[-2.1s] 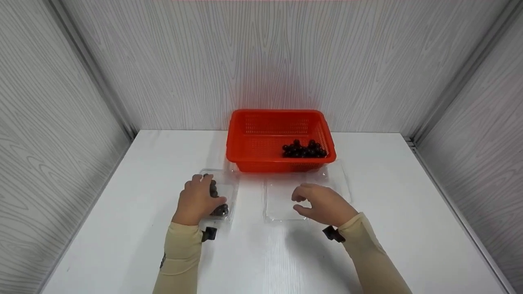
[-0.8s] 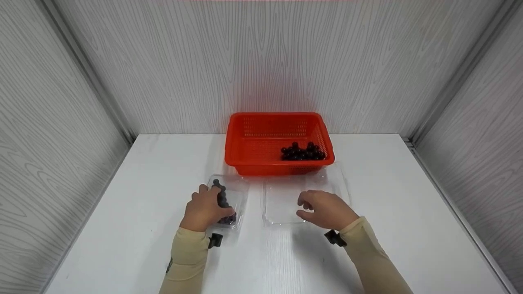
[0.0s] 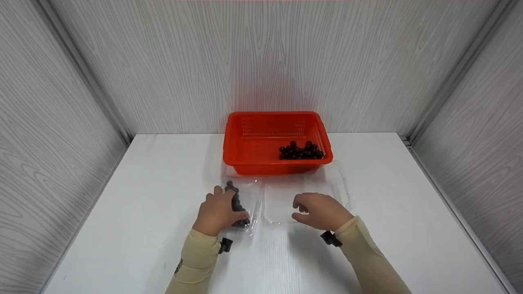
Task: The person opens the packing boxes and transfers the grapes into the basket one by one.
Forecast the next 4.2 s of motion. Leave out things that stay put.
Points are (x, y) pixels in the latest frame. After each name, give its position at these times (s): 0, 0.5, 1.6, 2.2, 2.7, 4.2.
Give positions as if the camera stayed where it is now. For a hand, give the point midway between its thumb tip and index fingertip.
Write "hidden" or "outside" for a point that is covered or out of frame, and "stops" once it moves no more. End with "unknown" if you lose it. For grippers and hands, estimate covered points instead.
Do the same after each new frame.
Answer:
clear plastic clamshell box: (241, 205) (246, 206) (251, 207) (254, 208) (257, 207) (266, 204)
bunch of dark grapes: (237, 205) (243, 206) (248, 207) (251, 208) (254, 207) (263, 205)
clear plastic clamshell box: (306, 195) (311, 194) (315, 194) (318, 194) (320, 194) (327, 195)
left hand: (238, 201) (243, 203) (247, 206) (249, 206) (250, 206) (262, 207)
right hand: (291, 209) (290, 211) (289, 213) (290, 213) (288, 215) (283, 218)

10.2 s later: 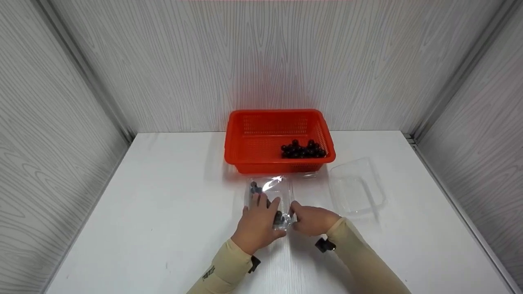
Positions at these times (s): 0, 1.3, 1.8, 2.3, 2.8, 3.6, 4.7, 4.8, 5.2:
left hand: (278, 212) (278, 211) (279, 212) (279, 211) (286, 212) (286, 211) (282, 203) stops

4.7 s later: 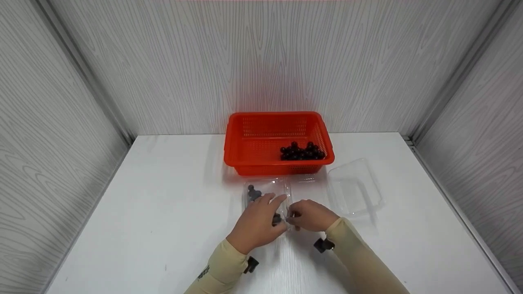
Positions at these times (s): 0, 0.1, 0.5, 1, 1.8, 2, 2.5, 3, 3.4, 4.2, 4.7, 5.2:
left hand: (281, 204) (280, 203) (282, 204) (285, 208) (286, 209) (286, 209) (291, 208) (277, 196) (231, 182) (212, 206) (229, 197) (248, 189)
right hand: (286, 219) (286, 218) (288, 218) (286, 215) (288, 217) (288, 216) (289, 217) (288, 216) (288, 217) (291, 213) (288, 203) (283, 196)

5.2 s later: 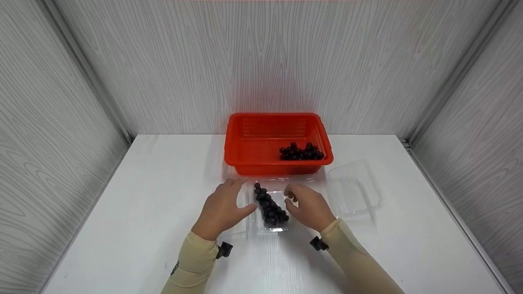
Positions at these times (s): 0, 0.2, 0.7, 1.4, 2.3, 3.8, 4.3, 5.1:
bunch of dark grapes: (270, 207) (270, 207) (269, 206) (269, 208) (269, 208) (270, 208) (274, 209) (280, 191)
left hand: (249, 188) (250, 186) (258, 200) (262, 207) (261, 207) (264, 208) (263, 209) (264, 217)
right hand: (283, 196) (279, 195) (267, 201) (264, 208) (266, 211) (266, 210) (271, 205) (277, 187)

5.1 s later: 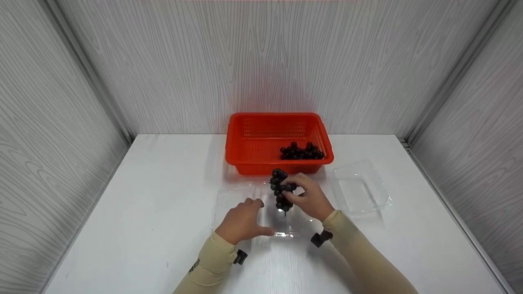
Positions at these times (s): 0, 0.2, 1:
bunch of dark grapes: (282, 190) (285, 179) (295, 153)
right hand: (278, 186) (283, 175) (294, 142)

